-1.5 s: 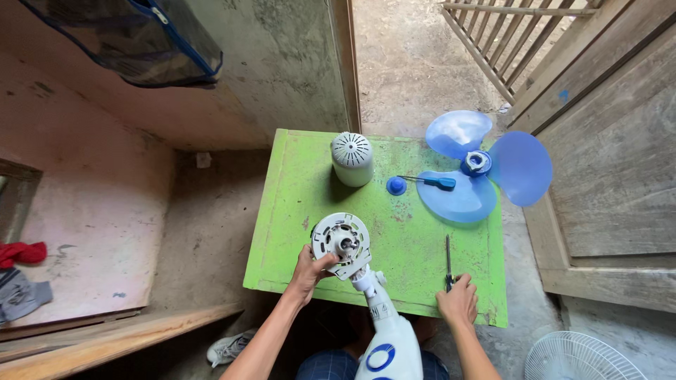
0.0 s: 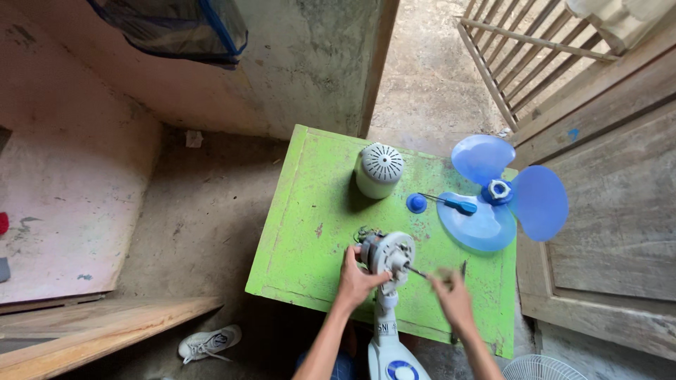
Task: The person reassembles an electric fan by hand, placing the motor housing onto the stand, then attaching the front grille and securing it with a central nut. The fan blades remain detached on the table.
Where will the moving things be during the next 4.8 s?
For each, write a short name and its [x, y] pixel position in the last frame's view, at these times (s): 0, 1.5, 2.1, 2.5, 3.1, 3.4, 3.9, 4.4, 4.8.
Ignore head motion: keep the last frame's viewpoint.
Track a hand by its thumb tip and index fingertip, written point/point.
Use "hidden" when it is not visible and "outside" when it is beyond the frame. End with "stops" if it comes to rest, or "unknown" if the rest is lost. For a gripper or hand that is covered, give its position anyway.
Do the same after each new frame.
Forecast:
white fan body with motor and stand: [387, 290] [424, 299] [422, 310] [405, 313] [366, 315] [376, 316] [413, 304] [419, 299] [401, 292]
white vented motor housing cover: [378, 170] [418, 227] [422, 232] [413, 249] [416, 247] [418, 245] [404, 245] [406, 236] [390, 234]
left hand: [390, 275]/[365, 249] [403, 280]/[396, 253] [402, 294]/[394, 266] [380, 299]/[385, 274] [328, 307]/[342, 294] [341, 307]/[355, 294] [395, 285]/[396, 267] [407, 284]/[396, 260] [393, 268]/[377, 248]
right hand: [428, 274]/[438, 269] [451, 228]/[416, 229] [406, 205]/[425, 206] [393, 219]/[422, 209] [413, 221]/[418, 207] [417, 235]/[427, 217] [404, 226]/[400, 225] [414, 224]/[401, 226] [443, 277]/[422, 274]

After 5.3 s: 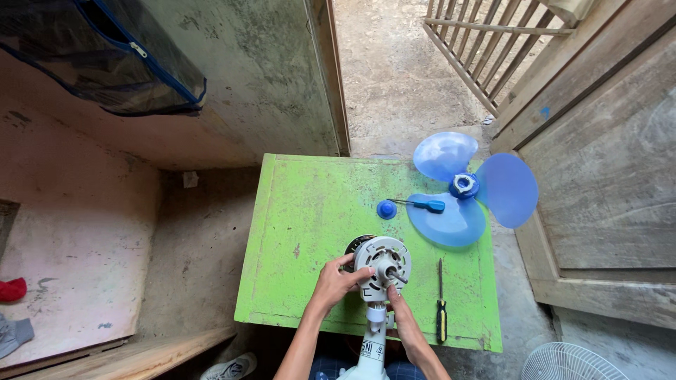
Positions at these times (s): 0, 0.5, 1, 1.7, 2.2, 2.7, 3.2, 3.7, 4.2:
white fan body with motor and stand: [376, 304] [388, 308] [374, 303] [375, 301] [372, 305] [371, 307] [379, 312] [386, 312] [403, 308]
left hand: [371, 272]/[367, 260] [383, 271]/[364, 262] [368, 258]/[359, 263] [356, 258]/[360, 263] [354, 268]/[352, 259] [357, 273]/[343, 259] [367, 278]/[346, 259] [369, 278]/[350, 260] [374, 272]/[365, 255]
right hand: [396, 290]/[385, 294] [403, 286]/[391, 295] [387, 280]/[396, 285] [378, 279]/[398, 273] [372, 284]/[397, 261] [372, 288]/[397, 260] [380, 295]/[407, 266] [389, 293]/[414, 263] [408, 287]/[425, 271]

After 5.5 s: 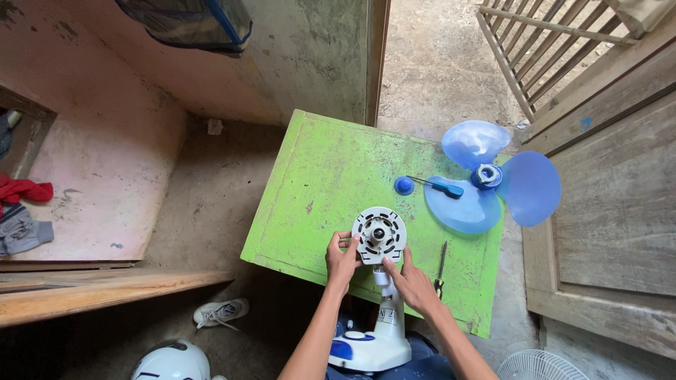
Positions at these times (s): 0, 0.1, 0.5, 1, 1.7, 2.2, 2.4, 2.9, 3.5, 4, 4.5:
white fan body with motor and stand: [381, 281] [377, 280] [374, 280] [374, 281] [377, 281] [375, 281] [376, 283] [381, 290] [397, 311] [402, 308] [390, 303]
left hand: [357, 235]/[355, 236] [354, 235]/[351, 237] [359, 231]/[352, 240] [348, 234]/[346, 241] [350, 237]/[348, 244] [348, 241]/[347, 248] [350, 244]/[351, 249] [335, 230]/[348, 225] [332, 226]/[371, 224] [347, 227]/[383, 223] [345, 242]/[372, 237]
right hand: [386, 259]/[410, 244] [381, 261]/[406, 243] [381, 262]/[404, 247] [388, 235]/[391, 221] [384, 254]/[398, 250] [377, 254]/[398, 232] [381, 254]/[404, 233] [384, 269]/[409, 236] [392, 299]/[426, 263] [405, 280]/[430, 241] [388, 277]/[405, 247]

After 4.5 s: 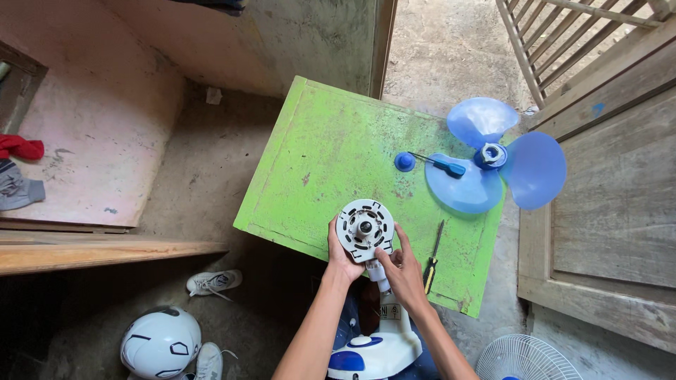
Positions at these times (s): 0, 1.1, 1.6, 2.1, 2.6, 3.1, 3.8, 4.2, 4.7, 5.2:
white fan body with motor and stand: [378, 277] [374, 275] [380, 274] [383, 278] [384, 278] [372, 274] [367, 236] [370, 236] [360, 243] [363, 253]
white vented motor housing cover: hidden hidden hidden hidden hidden hidden [347, 224] [346, 227] [338, 230] [341, 242]
left hand: [337, 215]/[364, 211] [350, 243]/[350, 255] [360, 248]/[363, 252] [361, 251]/[370, 256] [365, 253]/[374, 259] [362, 252]/[372, 257] [345, 207]/[349, 202] [352, 204]/[365, 202] [347, 210]/[359, 209] [332, 218]/[349, 223]
right hand: [378, 251]/[397, 223] [381, 228]/[381, 214] [393, 229]/[389, 215] [394, 234]/[389, 221] [395, 234]/[392, 225] [376, 248]/[394, 228] [346, 249]/[396, 222] [348, 249]/[394, 224] [339, 254]/[379, 232] [339, 263]/[381, 240]

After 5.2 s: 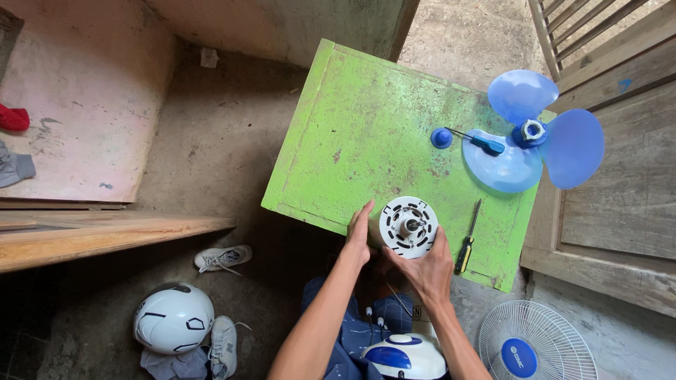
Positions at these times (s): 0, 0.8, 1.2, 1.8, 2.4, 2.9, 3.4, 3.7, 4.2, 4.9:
white fan body with motor and stand: [408, 236] [419, 314] [422, 310] [425, 302] [424, 296] [426, 298] [429, 298] [427, 296] [426, 293] [420, 298]
white vented motor housing cover: [378, 224] [399, 215] [416, 207] [425, 197] [430, 194] [432, 193] [433, 193] [437, 194] [466, 206] [469, 208]
left hand: [371, 199]/[383, 203] [390, 198]/[411, 203] [404, 190]/[423, 193] [409, 183]/[432, 186] [414, 177]/[434, 180] [416, 178]/[437, 181] [416, 178]/[437, 180] [422, 178]/[434, 184] [445, 185]/[406, 173] [468, 205]/[436, 154]
right hand: [389, 249]/[432, 224] [402, 253]/[458, 231] [414, 253]/[477, 232] [418, 251]/[485, 227] [420, 249]/[491, 226] [421, 250]/[494, 227] [421, 251]/[496, 226] [427, 252]/[498, 228] [479, 265]/[506, 231] [485, 270]/[493, 234]

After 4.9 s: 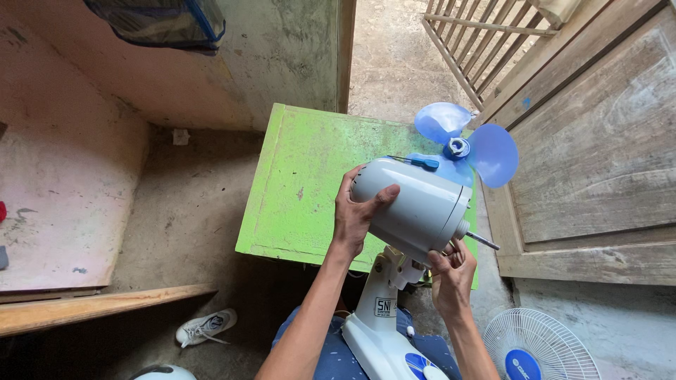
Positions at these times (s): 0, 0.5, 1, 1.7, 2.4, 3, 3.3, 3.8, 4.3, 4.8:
left hand: [395, 195]/[372, 168] [392, 193]/[370, 167] [390, 198]/[369, 171] [382, 193]/[365, 166] [378, 192]/[365, 162] [378, 188]/[357, 165] [379, 188]/[358, 165] [387, 190]/[359, 163] [384, 200]/[357, 164] [389, 191]/[357, 162]
right hand: [434, 256]/[439, 229] [430, 256]/[436, 227] [431, 256]/[436, 224] [421, 254]/[438, 241] [415, 257]/[433, 230] [419, 253]/[430, 220] [423, 253]/[432, 219] [426, 250]/[429, 224] [421, 245]/[429, 217] [428, 242]/[420, 215]

